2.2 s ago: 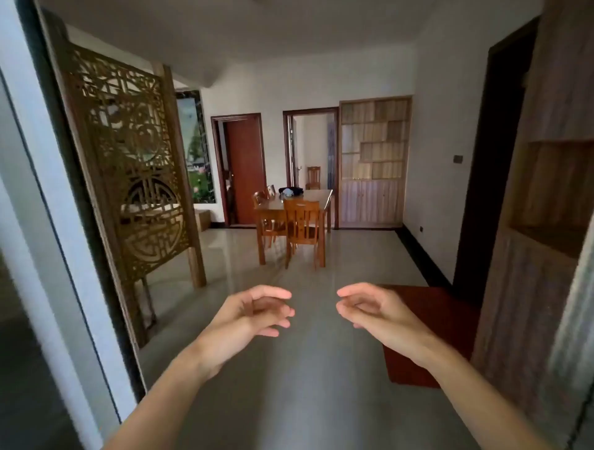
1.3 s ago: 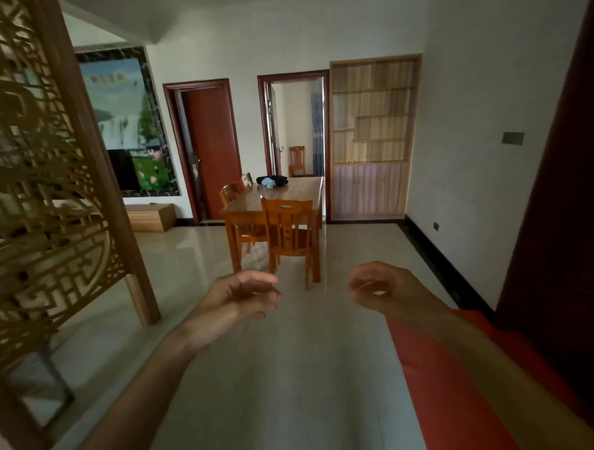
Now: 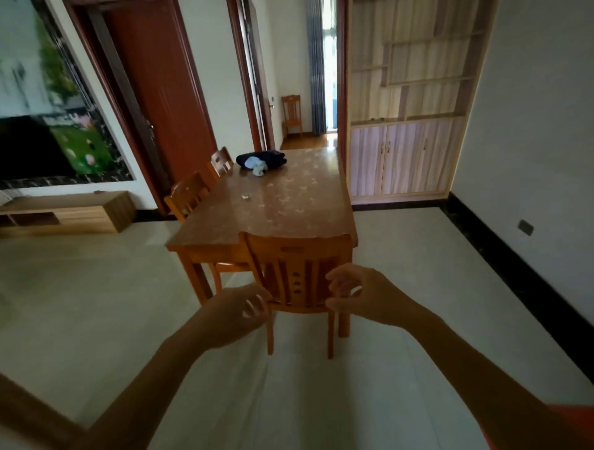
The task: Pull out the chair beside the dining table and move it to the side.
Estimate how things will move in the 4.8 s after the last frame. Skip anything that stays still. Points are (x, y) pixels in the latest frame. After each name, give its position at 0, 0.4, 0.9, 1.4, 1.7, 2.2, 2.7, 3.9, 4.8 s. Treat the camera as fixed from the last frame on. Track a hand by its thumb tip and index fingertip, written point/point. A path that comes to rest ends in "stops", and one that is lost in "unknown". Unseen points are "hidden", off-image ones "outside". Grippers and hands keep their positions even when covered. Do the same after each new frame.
wooden dining chair: (298, 281) (298, 281) (297, 283) (296, 284) (294, 283) (286, 320) (278, 389) (280, 419) (372, 407)
left hand: (267, 316)/(274, 301) (270, 251)/(272, 239) (267, 249)/(272, 237) (269, 239)/(266, 243) (261, 233)/(260, 234) (237, 276)/(236, 272) (209, 382)/(205, 385) outside outside
right hand: (323, 304)/(325, 282) (308, 256)/(306, 237) (312, 245)/(316, 226) (311, 243)/(317, 244) (310, 236)/(317, 236) (295, 272)/(303, 264) (291, 391)/(302, 387) outside/(290, 434) outside

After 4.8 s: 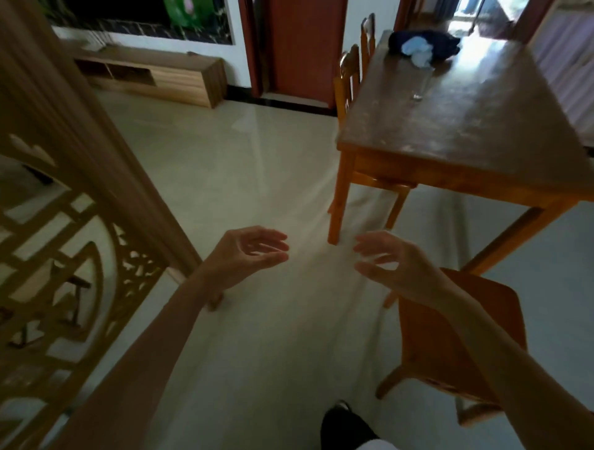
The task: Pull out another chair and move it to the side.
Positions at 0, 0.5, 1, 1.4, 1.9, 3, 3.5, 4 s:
wooden dining chair: (351, 116) (351, 116) (351, 116) (351, 116) (351, 116) (345, 103) (317, 102) (263, 85)
left hand: (285, 259)/(286, 238) (249, 94)/(253, 88) (263, 31)/(268, 29) (292, 15)/(299, 14) (332, 36)/(344, 29) (350, 62)/(352, 64) unknown
right hand: (356, 264)/(354, 237) (292, 100)/(296, 90) (285, 35)/(291, 30) (311, 27)/(318, 23) (334, 37)/(349, 34) (340, 71)/(339, 73) (312, 55)/(318, 58) (242, 43)/(245, 46)

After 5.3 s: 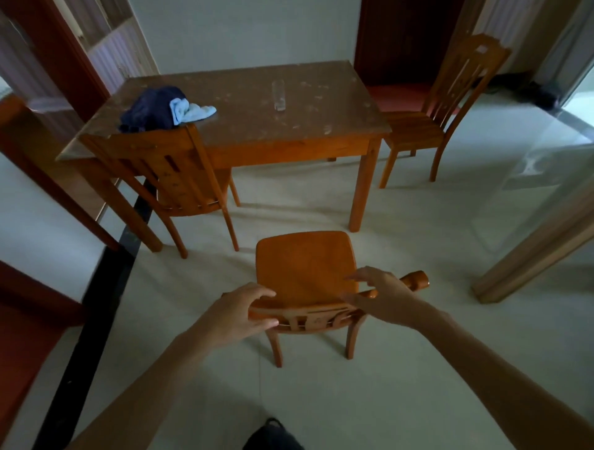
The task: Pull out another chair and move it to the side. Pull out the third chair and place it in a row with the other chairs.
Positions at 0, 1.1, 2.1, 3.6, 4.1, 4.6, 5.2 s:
wooden dining chair: (181, 186) (181, 186) (171, 181) (141, 252) (141, 287) (137, 279) (126, 297)
left hand: (280, 319)/(279, 291) (22, 165)/(26, 154) (114, 144)/(119, 141) (44, 190)/(53, 182) (30, 239)/(39, 229) (33, 236)/(34, 227) (24, 265)/(26, 252)
right hand: (336, 294)/(338, 274) (81, 156)/(87, 143) (161, 140)/(164, 124) (123, 186)/(138, 178) (120, 228)/(139, 213) (122, 218)/(136, 203) (108, 247)/(126, 231)

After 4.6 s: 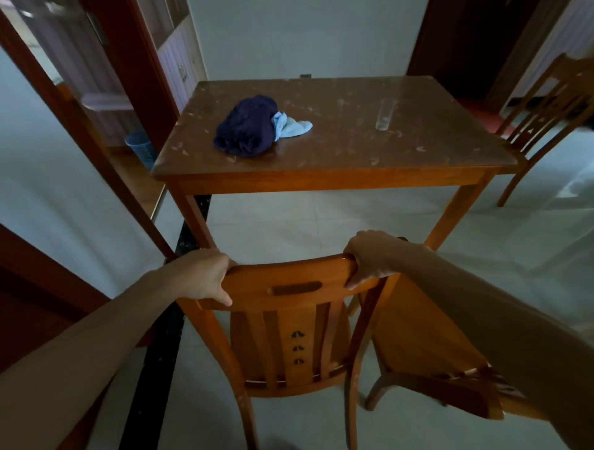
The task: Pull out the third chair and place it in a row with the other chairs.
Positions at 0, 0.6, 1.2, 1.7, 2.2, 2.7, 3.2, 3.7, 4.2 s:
wooden dining chair: (293, 336) (288, 365) (268, 430) (283, 421) (291, 423) (305, 448) (302, 439) (302, 439) (302, 401)
left hand: (237, 303)/(226, 286) (231, 342)/(220, 319) outside/(207, 439) outside/(225, 429) outside outside outside outside outside
right hand: (342, 286)/(342, 262) (340, 327)/(344, 301) (338, 437)/(346, 411) (352, 431)/(360, 407) outside/(363, 434) outside outside outside (370, 434)/(374, 425)

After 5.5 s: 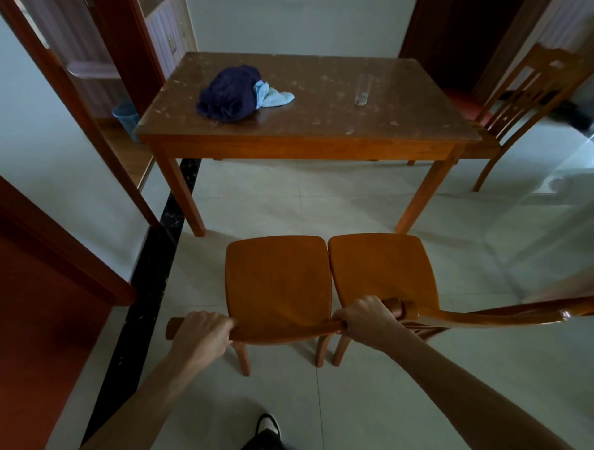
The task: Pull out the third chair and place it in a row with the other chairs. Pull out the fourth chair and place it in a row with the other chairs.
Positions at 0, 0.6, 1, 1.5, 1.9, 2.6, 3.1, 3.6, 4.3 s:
wooden dining chair: (278, 304) (278, 306) (282, 290) stops
left hand: (243, 330)/(238, 326) (235, 331)/(237, 327) (264, 336)/(264, 302) (431, 301)/(437, 285) outside outside outside outside outside
right hand: (329, 320)/(334, 317) (334, 325)/(335, 323) (320, 333)/(317, 293) (492, 322)/(488, 294) outside outside outside outside outside

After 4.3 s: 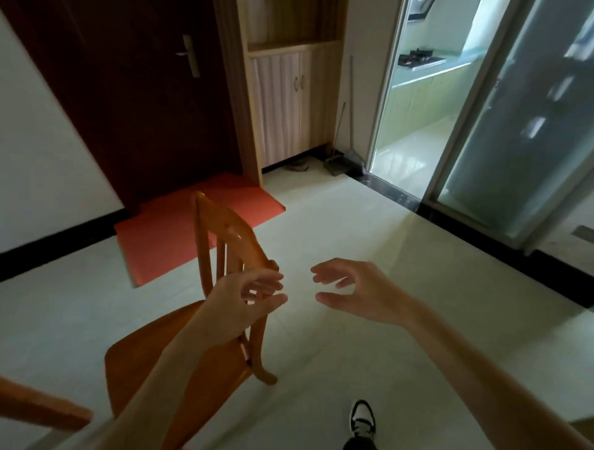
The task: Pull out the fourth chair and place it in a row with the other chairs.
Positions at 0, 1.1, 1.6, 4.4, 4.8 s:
wooden dining chair: (209, 339) (209, 339) (209, 326) outside outside
left hand: (285, 296)/(287, 276) (263, 216)/(231, 230) (252, 236)/(241, 244) unknown
right hand: (314, 295)/(309, 270) (235, 204)/(209, 202) (223, 213)/(208, 219) unknown

